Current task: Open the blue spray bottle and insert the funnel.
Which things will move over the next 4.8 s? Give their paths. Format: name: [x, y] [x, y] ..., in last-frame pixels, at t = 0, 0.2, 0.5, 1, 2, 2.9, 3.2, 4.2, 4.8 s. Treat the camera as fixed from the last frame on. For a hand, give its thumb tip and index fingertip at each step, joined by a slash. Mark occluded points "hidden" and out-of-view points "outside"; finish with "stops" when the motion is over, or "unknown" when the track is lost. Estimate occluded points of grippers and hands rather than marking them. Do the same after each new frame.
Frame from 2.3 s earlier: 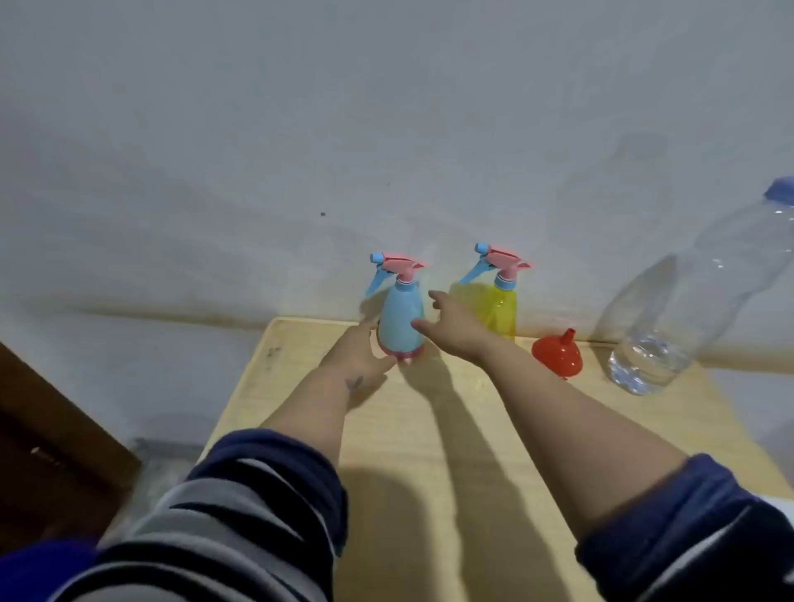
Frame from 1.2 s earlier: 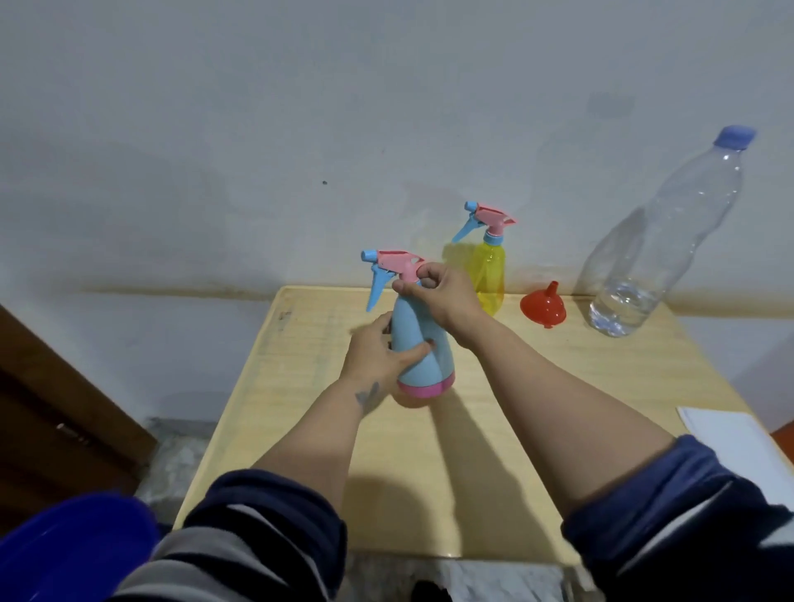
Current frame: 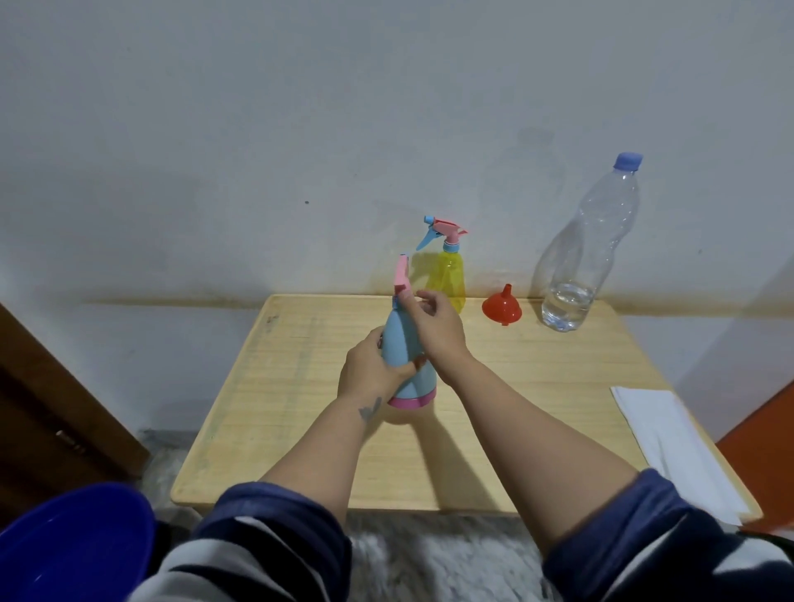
blue spray bottle with pink base: [406, 353] [410, 355] [408, 359] [394, 382] [383, 384] stops
pink and blue spray nozzle: [402, 273] [415, 277] [399, 283] [469, 202] [435, 367] stops
red funnel: [502, 307] [502, 307] [502, 307] [502, 307] [502, 307] [499, 304] [498, 304] [435, 304] [388, 315]
left hand: [426, 357]/[398, 331] [429, 364]/[403, 335] [429, 365]/[402, 340] [410, 395]/[385, 358] [397, 400]/[374, 357] [415, 390]/[373, 355] [417, 388]/[379, 352] [401, 399]/[376, 357] [397, 397]/[376, 361]
right hand: [400, 289]/[409, 295] [393, 297]/[416, 294] [394, 296]/[405, 298] [460, 218]/[458, 243] [437, 365]/[451, 379] [491, 317]/[509, 303] [489, 314]/[509, 295] [414, 304]/[445, 273] [360, 335]/[384, 290]

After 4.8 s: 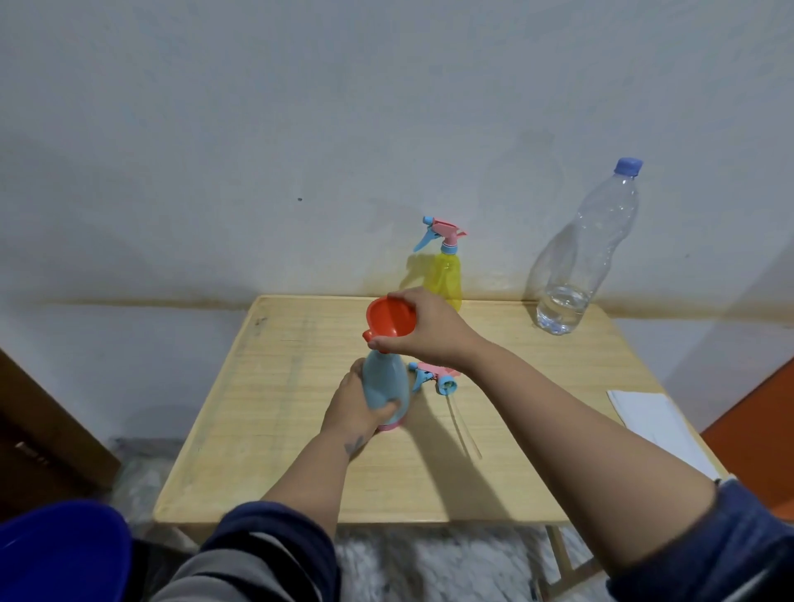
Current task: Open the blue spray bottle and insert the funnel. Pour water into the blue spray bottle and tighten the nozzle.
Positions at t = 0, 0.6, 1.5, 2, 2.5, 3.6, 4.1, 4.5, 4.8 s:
clear plastic water bottle: [591, 254] [591, 254] [591, 254] [589, 247] [584, 243] [597, 343] [577, 341] stops
blue bottle cap: [628, 166] [628, 166] [628, 166] [620, 171] [616, 155] [648, 236] [668, 233] [672, 239] [682, 235]
left hand: [398, 404]/[375, 366] [405, 414]/[364, 356] [515, 277]/[517, 260] [598, 299]/[552, 262] [594, 292]/[548, 255] [604, 404]/[543, 344] [593, 404]/[544, 345] stops
right hand: [365, 341]/[387, 293] [370, 312]/[392, 295] [600, 275]/[602, 264] [586, 254]/[606, 238] [584, 246]/[601, 229] [628, 315]/[639, 287] [633, 230]/[654, 244] [631, 221]/[655, 236] [648, 235]/[637, 235]

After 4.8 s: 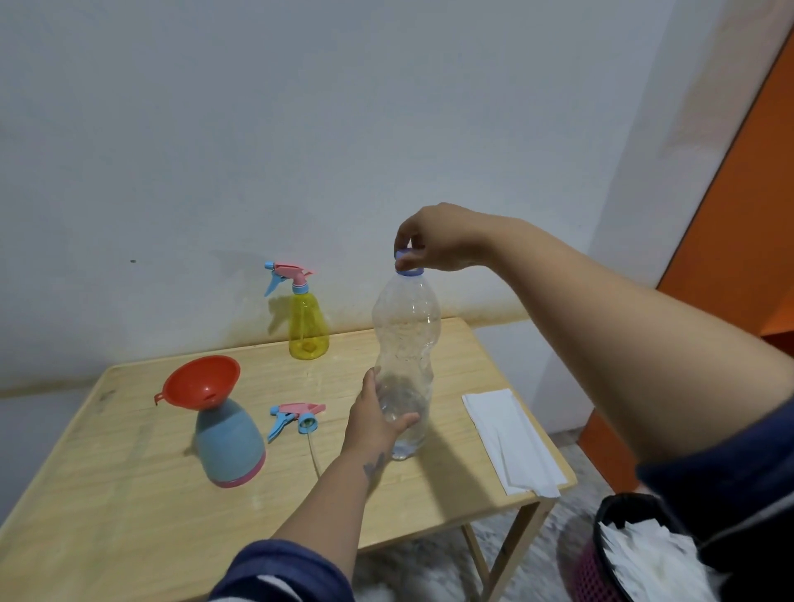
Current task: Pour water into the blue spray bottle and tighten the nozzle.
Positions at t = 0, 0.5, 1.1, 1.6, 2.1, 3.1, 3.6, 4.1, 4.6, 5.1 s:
clear plastic water bottle: [406, 357] [404, 357] [404, 352] [406, 351] [393, 354] [318, 444] [296, 437] stops
blue bottle cap: [407, 258] [449, 273] [446, 438] stops
left hand: [419, 416]/[380, 365] [420, 417]/[380, 365] [419, 417]/[378, 366] [422, 416]/[372, 363] [294, 449]/[272, 413] [241, 429]/[218, 408] stops
right hand: [399, 260]/[400, 259] [442, 280]/[442, 264] [446, 440]/[456, 425] [387, 372]/[415, 331] [365, 360]/[423, 299] [303, 430]/[272, 340] [291, 423]/[253, 337] [291, 425]/[252, 339] [296, 426]/[257, 340] [297, 425]/[258, 341]

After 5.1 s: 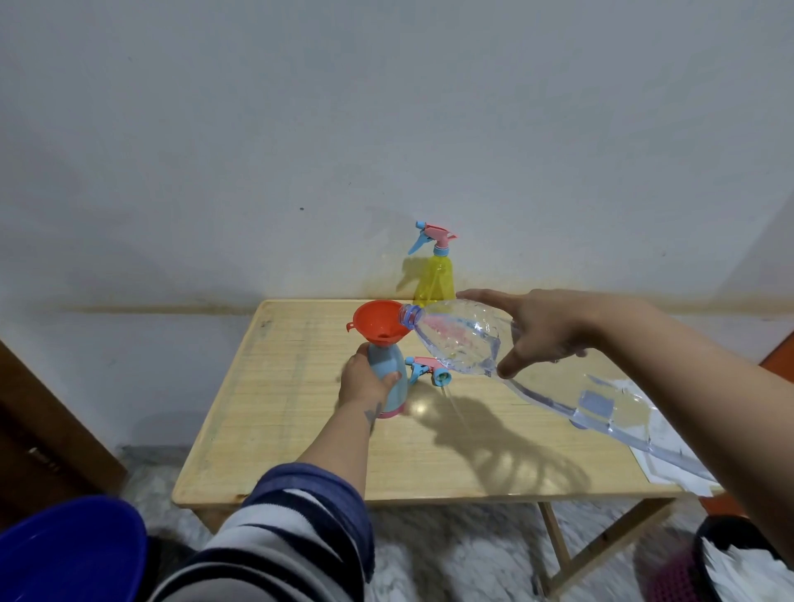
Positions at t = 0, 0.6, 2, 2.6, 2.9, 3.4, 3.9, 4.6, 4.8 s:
pink and blue spray nozzle: [429, 365] [429, 365] [429, 365] [429, 365] [429, 365] [429, 365] [429, 365] [427, 365] [431, 348]
red funnel: [382, 323] [382, 323] [382, 323] [382, 323] [381, 319] [472, 359] [494, 398] [477, 389] [477, 389]
clear plastic water bottle: [546, 380] [533, 388] [564, 311] [560, 303] stops
right hand: [498, 371]/[456, 291] [488, 378]/[457, 290] [534, 322]/[622, 276] [378, 354]/[425, 306] [362, 334]/[408, 299] [446, 368]/[490, 345] [466, 402]/[523, 381] [434, 378]/[443, 377] [434, 360]/[440, 363]

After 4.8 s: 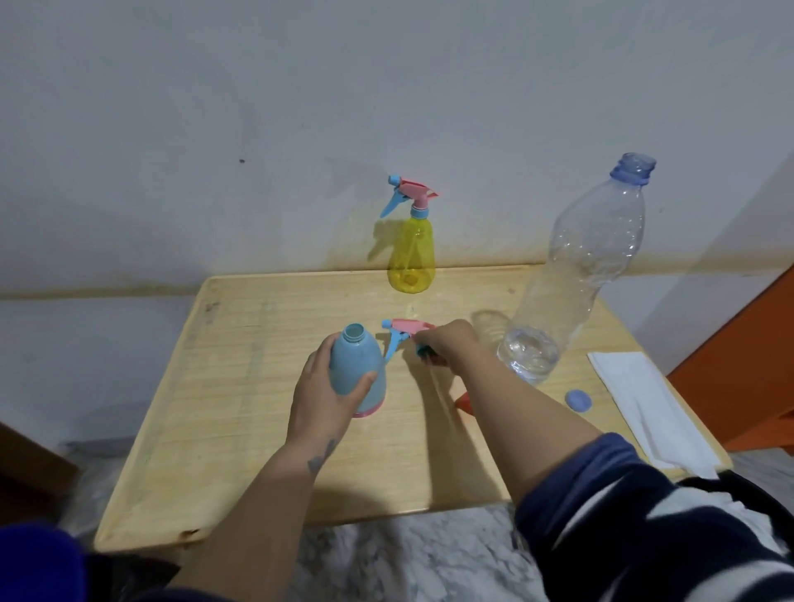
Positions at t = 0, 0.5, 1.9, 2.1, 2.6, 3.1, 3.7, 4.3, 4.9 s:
blue spray bottle with pink base: [357, 369] [358, 370] [354, 373] [355, 375] [355, 374] [358, 372] [381, 363] [397, 381] [419, 430]
pink and blue spray nozzle: [411, 329] [408, 156] [353, 301] [360, 300] [363, 304] [362, 295] [396, 269] [414, 273] [444, 306]
left hand: [373, 370]/[343, 332] [375, 371]/[349, 334] [377, 372]/[352, 340] [377, 374]/[352, 333] [373, 375]/[347, 335] [380, 394]/[350, 343] [412, 385]/[354, 331] [435, 401]/[361, 346] [460, 447]/[366, 392]
right hand: [415, 345]/[423, 348] [399, 189]/[394, 194] [331, 332]/[349, 315] [343, 335]/[353, 325] [334, 336]/[362, 322] [343, 328]/[362, 320] [354, 295]/[391, 298] [388, 312]/[393, 324] [390, 363]/[423, 354]

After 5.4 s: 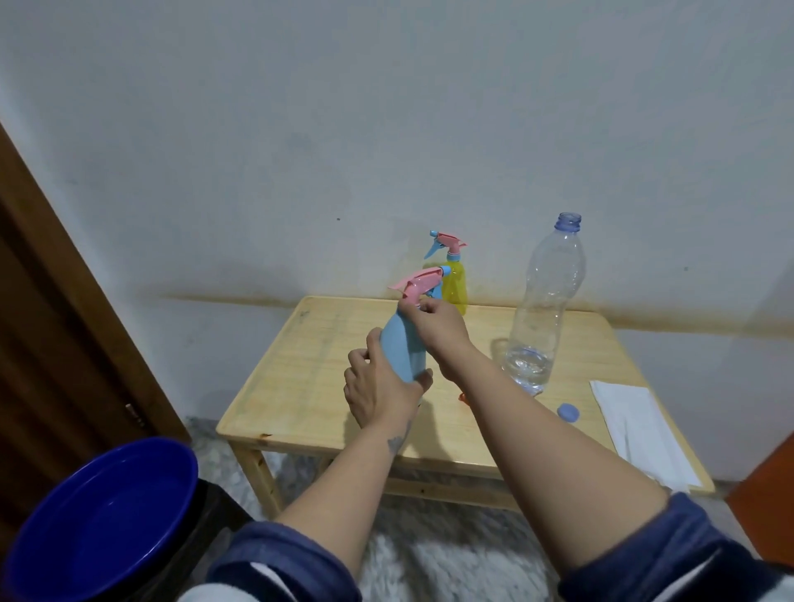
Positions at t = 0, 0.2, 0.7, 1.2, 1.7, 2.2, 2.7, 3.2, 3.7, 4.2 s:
blue spray bottle with pink base: [403, 353] [400, 348] [398, 339] [430, 427] [429, 454] [462, 472] [463, 499] [433, 384] [387, 322] [382, 290]
pink and blue spray nozzle: [422, 282] [419, 278] [426, 278] [421, 346] [425, 369] [459, 379] [441, 397] [434, 298] [393, 256] [385, 246]
left hand: [426, 371]/[377, 332] [423, 369]/[374, 325] [414, 352]/[384, 319] [355, 363]/[357, 354] [357, 362]/[360, 352] [363, 372]/[365, 362] [363, 387]/[362, 375] [428, 387]/[411, 368] [401, 341]/[376, 319] [385, 306]/[374, 290]
right hand: [400, 299]/[410, 317] [394, 295]/[414, 314] [399, 284]/[419, 287] [404, 337]/[406, 347] [408, 359]/[410, 384] [443, 364]/[443, 399] [425, 386]/[431, 428] [417, 284]/[418, 316] [367, 300]/[388, 304] [370, 276]/[393, 268]

